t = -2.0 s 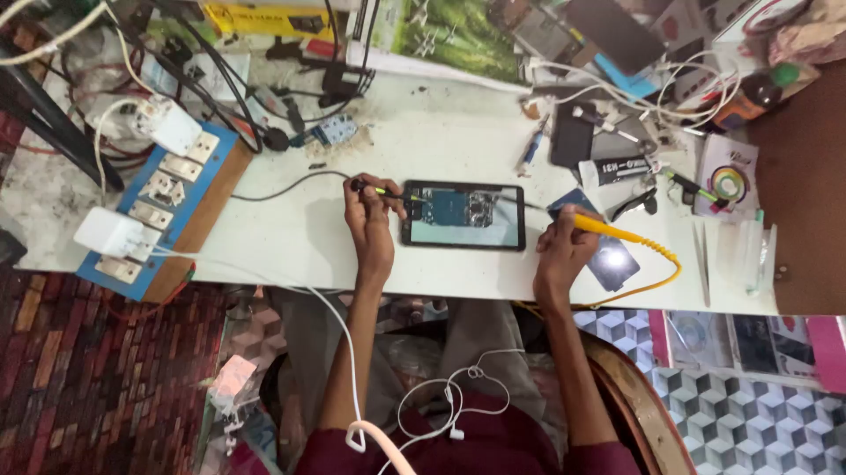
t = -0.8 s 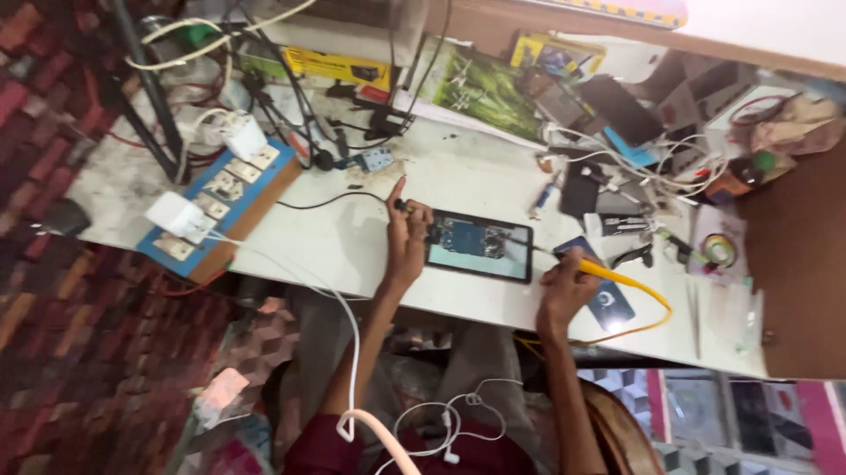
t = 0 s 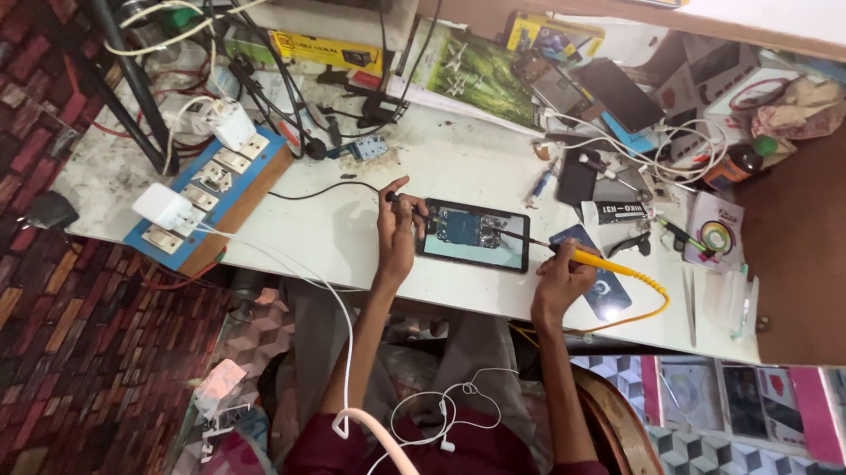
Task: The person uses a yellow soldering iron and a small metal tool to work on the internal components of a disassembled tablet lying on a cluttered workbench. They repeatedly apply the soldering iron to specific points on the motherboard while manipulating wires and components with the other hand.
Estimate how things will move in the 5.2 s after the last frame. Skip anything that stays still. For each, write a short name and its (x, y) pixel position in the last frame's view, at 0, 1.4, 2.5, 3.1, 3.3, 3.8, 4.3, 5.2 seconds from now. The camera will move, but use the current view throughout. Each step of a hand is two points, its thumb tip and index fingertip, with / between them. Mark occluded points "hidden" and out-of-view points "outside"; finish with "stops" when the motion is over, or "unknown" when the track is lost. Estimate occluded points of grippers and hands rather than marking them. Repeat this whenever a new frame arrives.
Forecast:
yellow soldering iron: (586, 257) (584, 256) (595, 261) (590, 259) (590, 259) (592, 258) (589, 257) (568, 214)
right hand: (571, 240)/(565, 249) (572, 238)/(565, 245) (587, 243)/(579, 252) (579, 241)/(574, 247) (581, 241)/(575, 248) (583, 241)/(575, 247) (577, 241)/(573, 249) (550, 200)/(561, 218)

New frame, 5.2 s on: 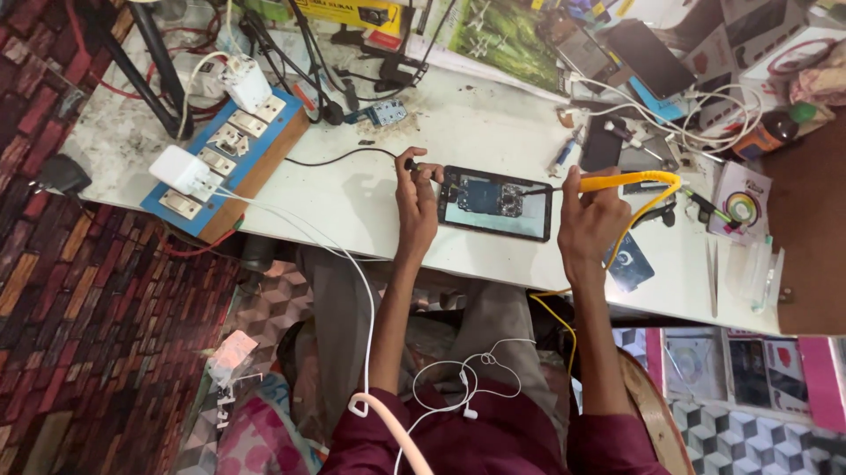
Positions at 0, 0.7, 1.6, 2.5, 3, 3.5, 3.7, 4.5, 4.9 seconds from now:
yellow soldering iron: (592, 183) (575, 220) (555, 214) (538, 154) (548, 158) (538, 158) (536, 156) (557, 202) (558, 219)
left hand: (425, 169)/(426, 152) (419, 169)/(416, 148) (419, 168)/(414, 144) (422, 166)/(418, 143) (407, 161)/(411, 149) (416, 157)/(419, 151) (424, 162)/(423, 152) (424, 165)/(423, 167) (422, 167)/(422, 168)
right hand: (574, 169)/(584, 188) (560, 204)/(554, 209) (542, 200)/(534, 208) (508, 150)/(524, 158) (519, 152)/(530, 161) (505, 158)/(519, 163) (505, 156)/(519, 160) (537, 185)/(540, 192) (541, 204)/(540, 207)

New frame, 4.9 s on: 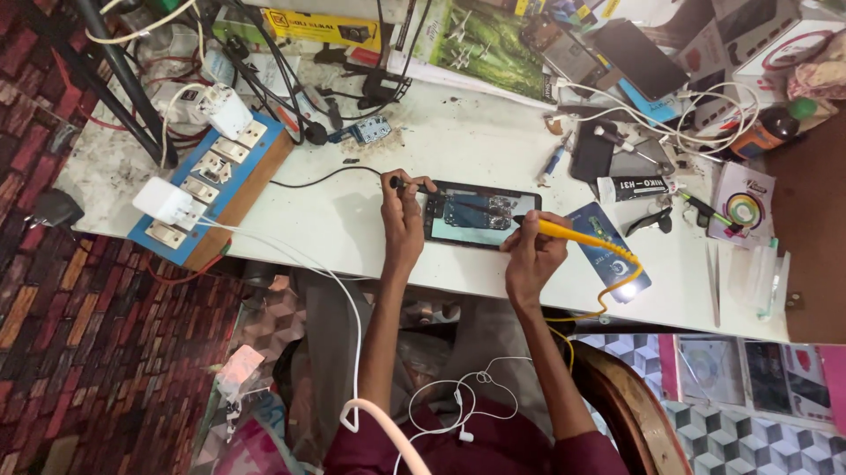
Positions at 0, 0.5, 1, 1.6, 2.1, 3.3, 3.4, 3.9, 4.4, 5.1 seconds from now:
yellow soldering iron: (551, 228) (547, 233) (553, 233) (554, 230) (554, 235) (566, 240) (565, 240) (568, 242) (562, 243) (555, 238)
right hand: (532, 214)/(533, 216) (527, 220)/(529, 222) (536, 218)/(534, 223) (536, 216)/(534, 219) (532, 225)/(541, 221) (553, 225)/(546, 223) (551, 225)/(549, 223) (564, 228)/(553, 217) (548, 221)/(553, 223) (532, 215)/(537, 226)

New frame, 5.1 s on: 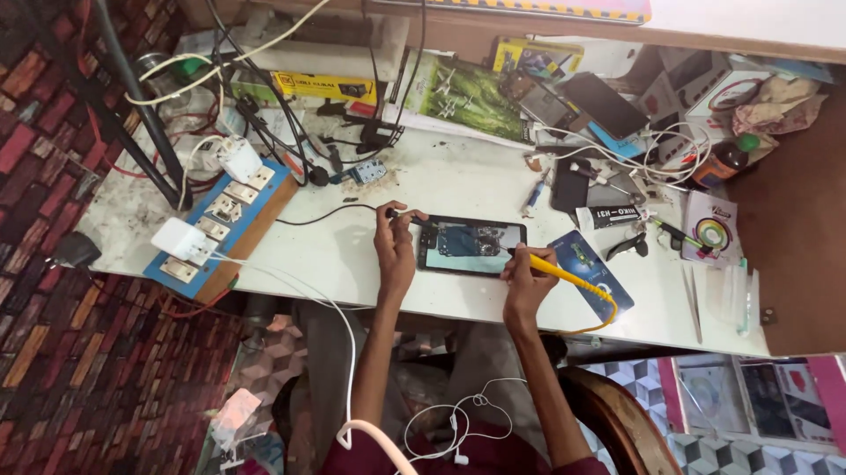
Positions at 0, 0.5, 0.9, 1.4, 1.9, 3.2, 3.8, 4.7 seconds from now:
yellow soldering iron: (543, 265) (552, 274) (553, 280) (561, 281) (558, 283) (571, 293) (569, 291) (553, 284)
small black and green screwdriver: (410, 219) (398, 219) (408, 217) (404, 219) (405, 220) (380, 227) (387, 224) (390, 223)
left hand: (404, 216)/(405, 211) (389, 214)/(392, 212) (403, 214)/(405, 214) (396, 215)/(400, 213) (399, 217)/(401, 214) (366, 221)/(370, 220) (378, 220)/(381, 219) (379, 217)/(384, 218)
right hand: (520, 245)/(526, 255) (536, 251)/(540, 265) (536, 255)/(539, 269) (542, 259)/(547, 269) (540, 257)/(545, 271) (554, 267)/(558, 280) (552, 265)/(556, 280) (529, 263)/(535, 275)

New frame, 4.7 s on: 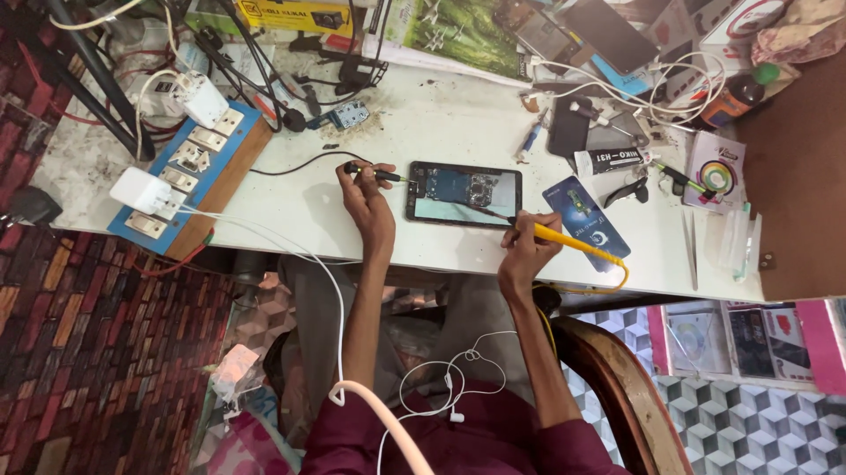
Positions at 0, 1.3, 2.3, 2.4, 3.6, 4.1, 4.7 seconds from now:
yellow soldering iron: (547, 234) (543, 214) (527, 208) stops
small black and green screwdriver: (377, 173) (376, 171) (393, 170) stops
left hand: (365, 166)/(370, 167) (362, 165)/(366, 164) (381, 165)/(387, 165) stops
right hand: (523, 212)/(530, 225) (525, 199)/(515, 201) (507, 196)/(502, 202) stops

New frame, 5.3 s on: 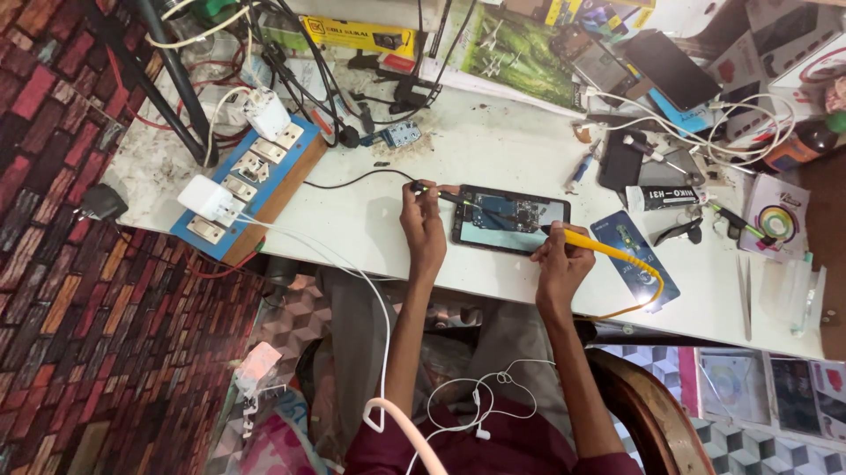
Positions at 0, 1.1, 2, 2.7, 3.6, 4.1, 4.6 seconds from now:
yellow soldering iron: (578, 239) (571, 240) (574, 242) (568, 240) (538, 203) (523, 202) (516, 202)
small black and green screwdriver: (440, 194) (437, 194) (435, 195) (434, 195) (417, 192) (410, 205) (410, 205)
left hand: (431, 188)/(433, 187) (428, 192)/(430, 191) (425, 190)/(427, 189) (425, 190)/(426, 188) (414, 194)/(417, 190) (402, 242)/(426, 211) (767, 363)/(763, 357)
right hand: (558, 224)/(551, 230) (552, 225)/(547, 230) (554, 226)/(549, 232) (548, 226)/(542, 230) (514, 196)/(526, 211) (499, 193)/(514, 207) (496, 194)/(510, 205)

